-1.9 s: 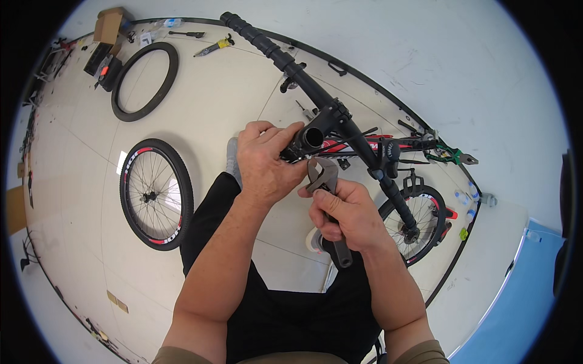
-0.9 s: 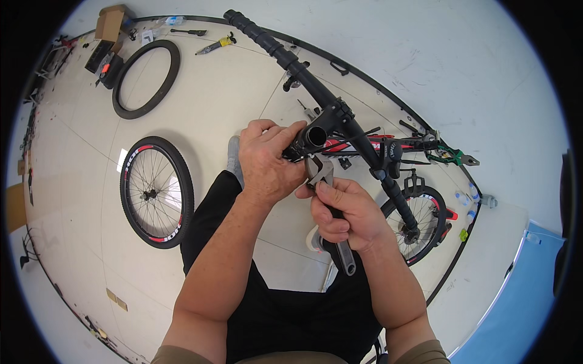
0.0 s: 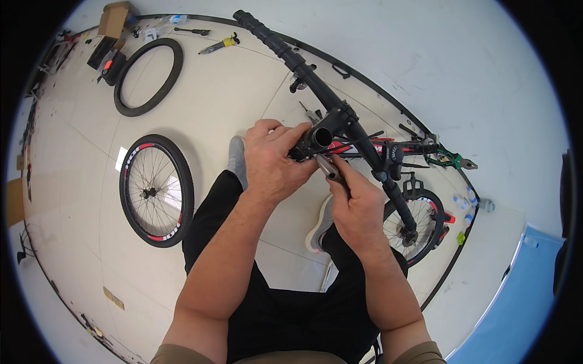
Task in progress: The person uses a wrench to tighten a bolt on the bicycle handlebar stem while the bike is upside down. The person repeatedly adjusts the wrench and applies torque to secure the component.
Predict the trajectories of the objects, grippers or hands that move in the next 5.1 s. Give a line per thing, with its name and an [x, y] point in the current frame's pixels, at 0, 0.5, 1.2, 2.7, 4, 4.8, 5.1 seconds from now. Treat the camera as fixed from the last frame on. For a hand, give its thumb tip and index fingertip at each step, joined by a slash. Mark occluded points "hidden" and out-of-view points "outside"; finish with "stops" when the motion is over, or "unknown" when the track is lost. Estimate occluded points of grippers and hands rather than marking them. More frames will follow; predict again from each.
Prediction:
adjustable wrench: [339, 182] [338, 181] [331, 210] [349, 176] [338, 203] [332, 209] [333, 208]
right hand: [333, 180]/[336, 157] [338, 179]/[338, 155] [321, 189]/[309, 193] [341, 183]/[337, 166] [332, 186]/[325, 192] stops

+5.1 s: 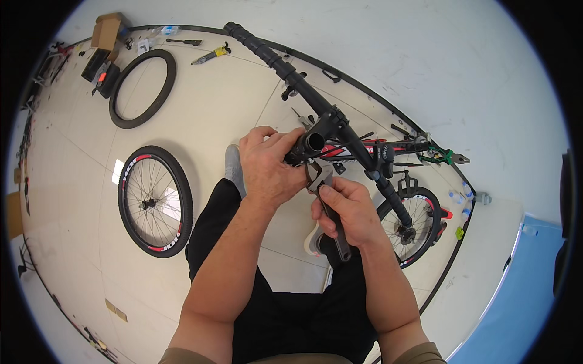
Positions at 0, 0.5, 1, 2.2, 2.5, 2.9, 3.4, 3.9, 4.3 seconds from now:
adjustable wrench: [329, 209] [333, 211] [332, 203] [335, 187] [337, 185] [334, 197] [335, 183] [342, 188] [336, 206]
left hand: [301, 159]/[303, 131] [300, 156]/[302, 134] [302, 158]/[302, 136] [307, 160]/[302, 135] [307, 159]/[303, 133] [304, 162]/[301, 135] [308, 157]/[304, 133] [314, 161]/[307, 136] [318, 162]/[310, 137]
right hand: [324, 186]/[318, 197] [326, 187]/[318, 196] [325, 188]/[319, 196] [328, 186]/[327, 180] [329, 186]/[327, 183] [324, 189]/[324, 198] [329, 185]/[330, 176] [335, 188]/[332, 192] [333, 185]/[332, 179]

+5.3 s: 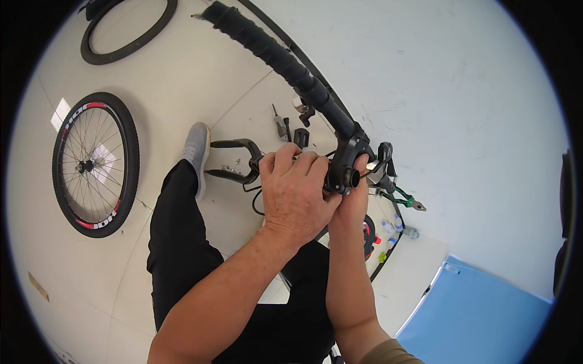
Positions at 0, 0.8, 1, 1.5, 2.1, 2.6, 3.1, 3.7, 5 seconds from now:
adjustable wrench: [357, 182] [357, 184] [349, 184] [327, 195] [326, 190] [310, 187] [311, 189] [323, 191] [335, 192]
black bicycle handlebar with stem and fork: [355, 140] [353, 138] [350, 139] [325, 130] [322, 122] [325, 119] [312, 111] [316, 116] [320, 119]
left hand: [330, 189]/[325, 164] [325, 186]/[323, 161] [321, 187]/[320, 160] [279, 156]/[273, 128] [280, 181]/[287, 153] [265, 190]/[282, 169] [256, 185]/[269, 162] [263, 170]/[271, 165] [270, 175]/[268, 162]
right hand: [368, 160]/[342, 154] [364, 156]/[341, 150] [354, 164]/[340, 160] [334, 168]/[330, 166] [327, 167]/[326, 164] [310, 166]/[307, 170] [316, 167]/[308, 171] [328, 165]/[320, 171] [334, 177]/[328, 171]

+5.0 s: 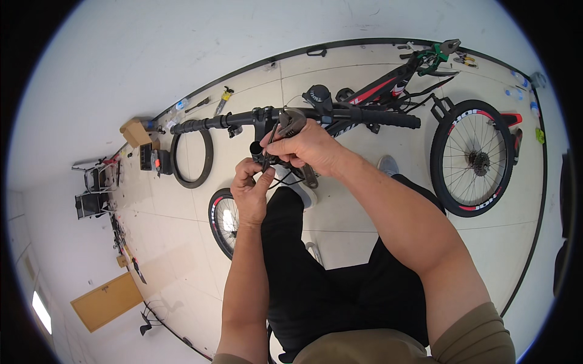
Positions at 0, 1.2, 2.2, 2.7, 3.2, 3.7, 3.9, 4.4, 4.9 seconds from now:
adjustable wrench: [299, 147] [293, 147] [306, 148] [326, 182] [322, 175] [321, 178] [321, 178] [322, 176] [319, 173]
black bicycle handlebar with stem and fork: [263, 116] [265, 116] [269, 116] [281, 110] stops
left hand: [273, 172]/[262, 168] [253, 161]/[250, 148] [277, 179]/[275, 172] [268, 161]/[275, 152] [277, 157]/[278, 148] stops
right hand: [270, 149]/[269, 147] [258, 141]/[264, 143] [291, 144]/[289, 140] [315, 180]/[310, 182] [302, 173]/[303, 174] [302, 173]/[301, 174] [299, 171]/[303, 173] stops

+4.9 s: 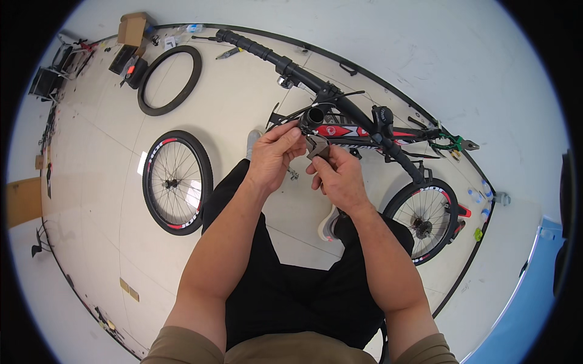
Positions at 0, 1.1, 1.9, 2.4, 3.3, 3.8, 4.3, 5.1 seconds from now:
adjustable wrench: [328, 169] [328, 171] [326, 170] [328, 166] [329, 162] [328, 165] [328, 160] [331, 182]
right hand: [315, 159]/[312, 156] [314, 156]/[314, 160] [311, 157]/[312, 159] [312, 156]/[310, 154] [313, 156]/[310, 154] [313, 157]/[312, 151] [320, 156]/[322, 139] [320, 159]/[310, 163]

